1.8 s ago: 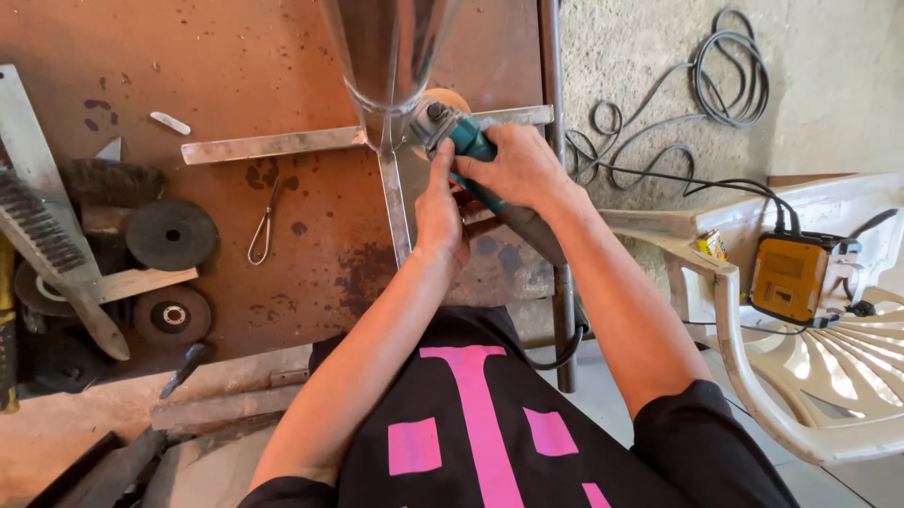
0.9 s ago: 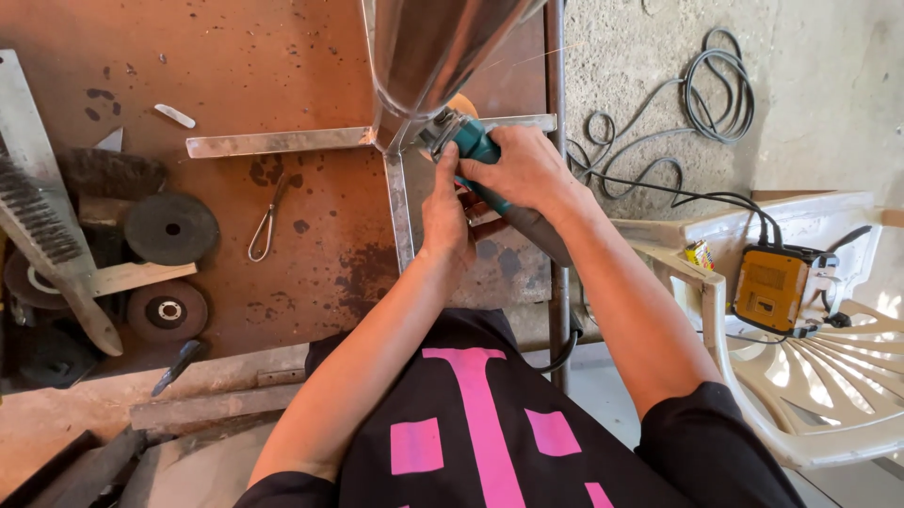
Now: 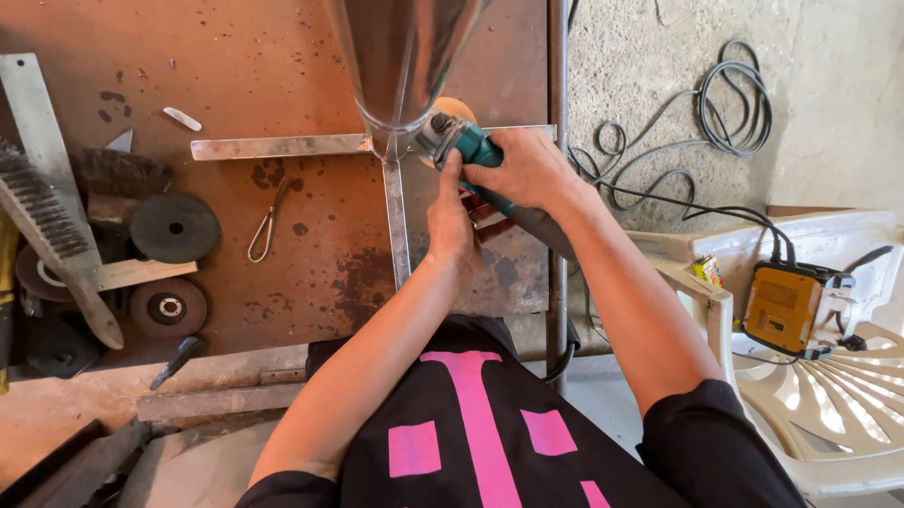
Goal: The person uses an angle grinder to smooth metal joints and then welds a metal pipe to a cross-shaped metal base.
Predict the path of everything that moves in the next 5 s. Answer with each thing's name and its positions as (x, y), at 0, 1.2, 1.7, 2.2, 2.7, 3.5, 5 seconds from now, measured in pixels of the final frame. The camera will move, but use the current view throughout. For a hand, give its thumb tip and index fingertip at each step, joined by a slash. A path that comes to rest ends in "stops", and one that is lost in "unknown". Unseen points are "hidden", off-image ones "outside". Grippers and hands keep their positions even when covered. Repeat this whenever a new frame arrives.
teal angle grinder: (489, 164) (480, 161) (487, 172) (519, 232) (527, 267) (479, 207) (475, 193)
steel pipe stand with cross-shaped base: (393, 110) (393, 110) (393, 110) (393, 110) (420, 76) (397, 70) (397, 70)
left hand: (449, 158)/(482, 172) (442, 151)/(477, 170) (449, 156)/(481, 180) (446, 185)/(435, 207) (519, 64)/(516, 35) (442, 200)/(429, 208) (449, 153)/(469, 168)
right hand: (467, 171)/(485, 158) (456, 166)/(481, 158) (462, 173)/(491, 167) (503, 211)/(526, 220) (519, 244)/(531, 250) (454, 179)/(480, 191) (457, 158)/(482, 164)

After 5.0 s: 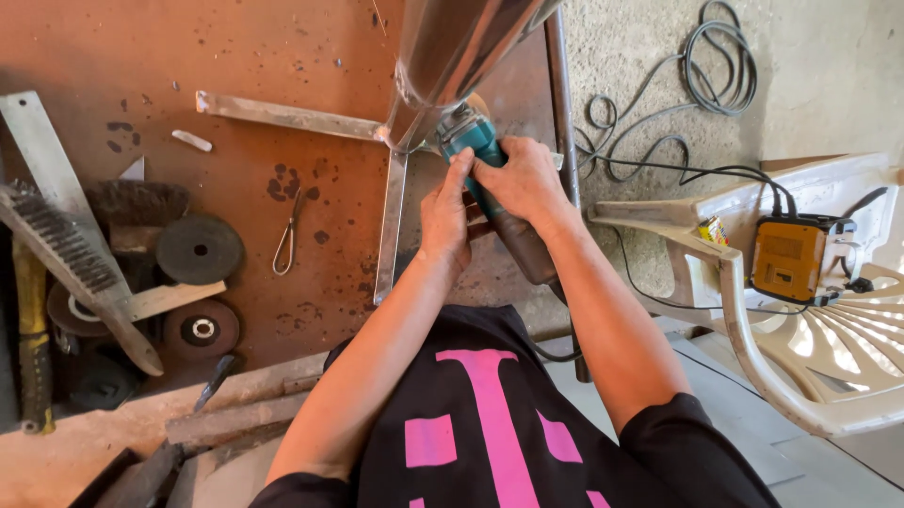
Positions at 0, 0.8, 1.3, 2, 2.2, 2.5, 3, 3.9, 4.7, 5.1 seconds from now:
teal angle grinder: (492, 190) (493, 193) (491, 190) (487, 189) (487, 185) (488, 174) (488, 165) (485, 194) (490, 200) (488, 202)
left hand: (463, 155)/(482, 166) (464, 161)/(481, 177) (460, 159)/(480, 170) (457, 160)/(482, 171) (455, 154)/(480, 165) (455, 143)/(477, 155) (452, 139)/(478, 155) (452, 158)/(480, 176) (455, 167)/(481, 185) (457, 169)/(483, 188)
right hand: (470, 158)/(494, 161) (470, 165)/(494, 167) (472, 164)/(493, 166) (467, 165)/(495, 166) (467, 159)/(494, 162) (459, 143)/(493, 155) (454, 134)/(486, 145) (465, 170)/(493, 168) (467, 176)/(489, 175) (465, 181)/(494, 179)

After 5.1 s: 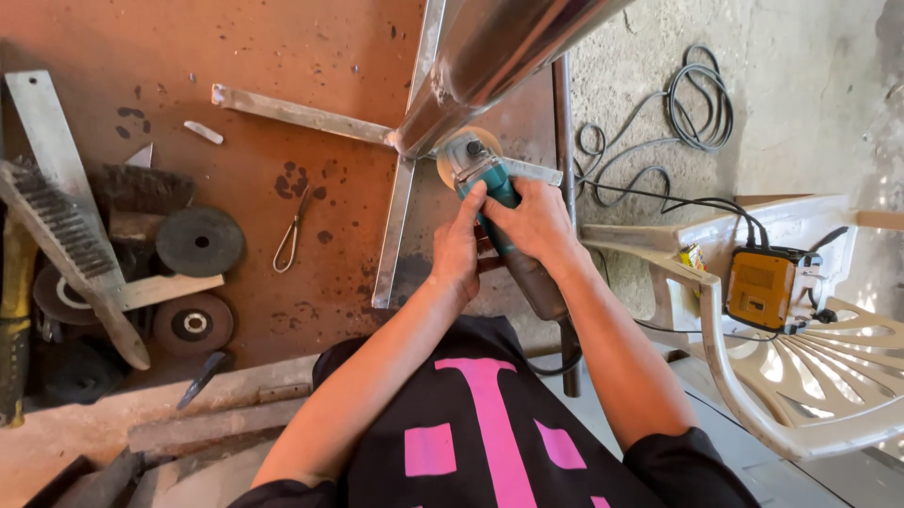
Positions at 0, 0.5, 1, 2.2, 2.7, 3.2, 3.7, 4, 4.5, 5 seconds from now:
teal angle grinder: (501, 223) (498, 225) (498, 231) (497, 232) (498, 232) (504, 220) (503, 211) (508, 205) stops
left hand: (477, 189)/(495, 209) (470, 190)/(491, 210) (473, 201)/(489, 212) (471, 194)/(491, 208) (470, 196)/(494, 208) (474, 178)/(495, 191) (471, 171)/(496, 187) (475, 167)/(497, 182) (475, 164)/(495, 187) (477, 164)/(498, 179)
right hand: (481, 200)/(506, 201) (480, 200)/(500, 198) (482, 210)/(504, 211) (477, 203)/(502, 204) (480, 205)/(508, 209) (485, 189)/(506, 192) (483, 182)/(510, 184) (487, 177)/(513, 183) (485, 175)/(509, 179) (490, 173)/(510, 175)

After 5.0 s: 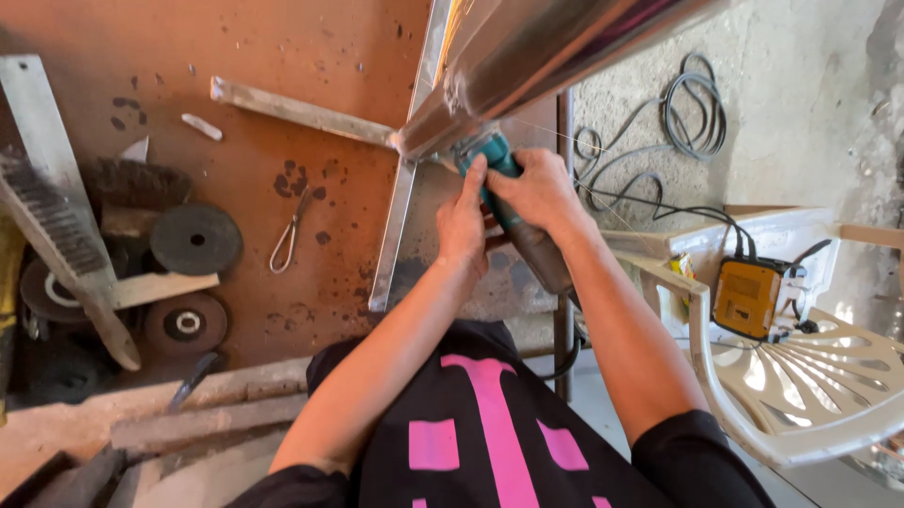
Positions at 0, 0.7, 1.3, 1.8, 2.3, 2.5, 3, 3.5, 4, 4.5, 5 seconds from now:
teal angle grinder: (511, 203) (517, 194) (539, 181) (566, 264) (575, 272) (558, 263) (504, 214) (493, 200) (492, 201) (496, 197) (492, 212)
steel pipe stand with cross-shaped base: (469, 93) (469, 93) (469, 93) (498, 96) (489, 156) (477, 136) (465, 72) stops
left hand: (477, 165)/(496, 180) (481, 159)/(497, 177) (464, 201)/(465, 216) (563, 23)/outside (540, 75)/(504, 65) (535, 111)/(501, 106) (490, 199)/(475, 212) (470, 167)/(481, 176) (466, 165)/(482, 173) (468, 158)/(482, 168) (461, 176)/(475, 179)
right hand: (489, 174)/(508, 177) (487, 159)/(512, 168) (500, 139)/(527, 156) (566, 219)/(554, 226) (575, 235)/(564, 243) (553, 227)/(543, 233) (482, 177)/(501, 186) (465, 158)/(495, 170) (464, 159)/(491, 174) (463, 151)/(488, 170) (457, 171)/(489, 185)

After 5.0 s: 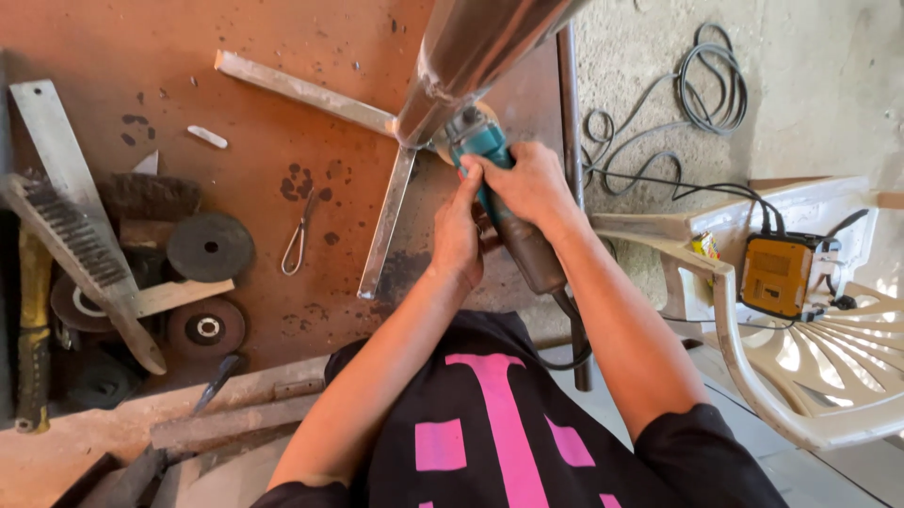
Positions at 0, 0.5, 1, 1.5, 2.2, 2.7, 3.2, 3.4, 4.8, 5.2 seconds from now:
teal angle grinder: (506, 200) (499, 209) (493, 214) (488, 220) (487, 229) (486, 230) (494, 233) (493, 232) (581, 347) (573, 332)
steel pipe stand with cross-shaped base: (449, 76) (449, 76) (449, 76) (449, 76) (449, 76) (449, 76) (449, 76) (449, 76) hidden outside
left hand: (470, 166)/(487, 169) (470, 183)/(490, 187) (464, 188)/(481, 188) (459, 197)/(474, 198) (471, 201)/(471, 204) (473, 199)/(472, 202) (490, 218)/(477, 209) (488, 214)/(474, 209) unknown
right hand: (467, 162)/(502, 173) (467, 174)/(500, 184) (463, 179)/(489, 186) (460, 186)/(489, 200) (465, 192)/(485, 212) (465, 191)/(473, 208) (491, 184)/(479, 207) (489, 182)/(477, 204) (579, 327)/(568, 321) (581, 309)/(564, 302)

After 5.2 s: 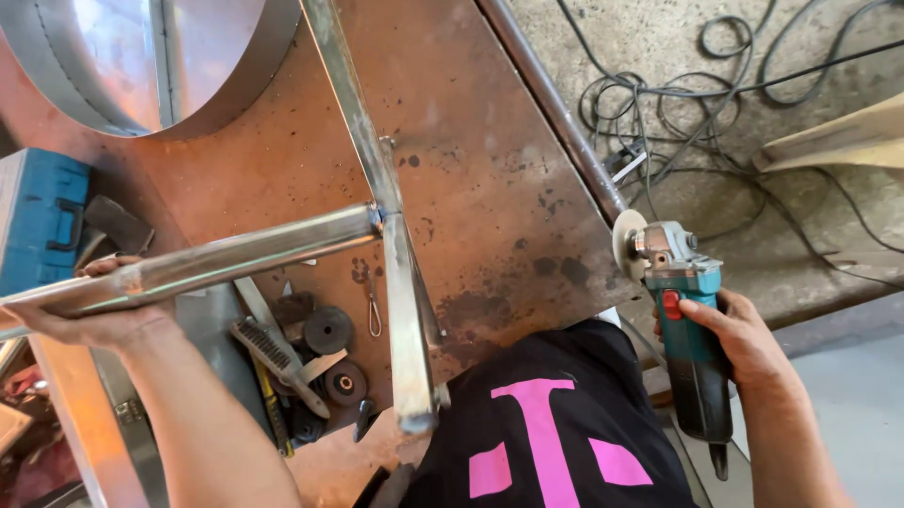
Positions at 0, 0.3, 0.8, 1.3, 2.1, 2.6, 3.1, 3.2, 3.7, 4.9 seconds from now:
teal angle grinder: (688, 330) (684, 317) (685, 319) (684, 319) (708, 293) (720, 300) (730, 303) (733, 302) (751, 323) (735, 309)
steel pipe stand with cross-shaped base: (184, 271) (192, 288) (199, 289) (195, 292) (220, 276) (227, 256) (233, 237) (253, 223) (289, 183) (298, 179)
left hand: (11, 311)/(65, 273) (25, 322)/(65, 275) (35, 316)/(80, 278) (44, 324)/(85, 284) (81, 300)/(113, 285) (90, 274)/(116, 260) (70, 268)/(105, 233) (91, 243)/(128, 217) (193, 182)/(234, 156) (631, 365)/(629, 320)
right hand: (686, 302)/(672, 296) (673, 299)/(665, 286) (674, 303)/(666, 290) (674, 303)/(666, 290) (713, 276)/(694, 260) (735, 277)/(702, 266) (743, 278)/(714, 270) (747, 282)/(717, 272) (771, 306)/(744, 284) (776, 312)/(743, 265)

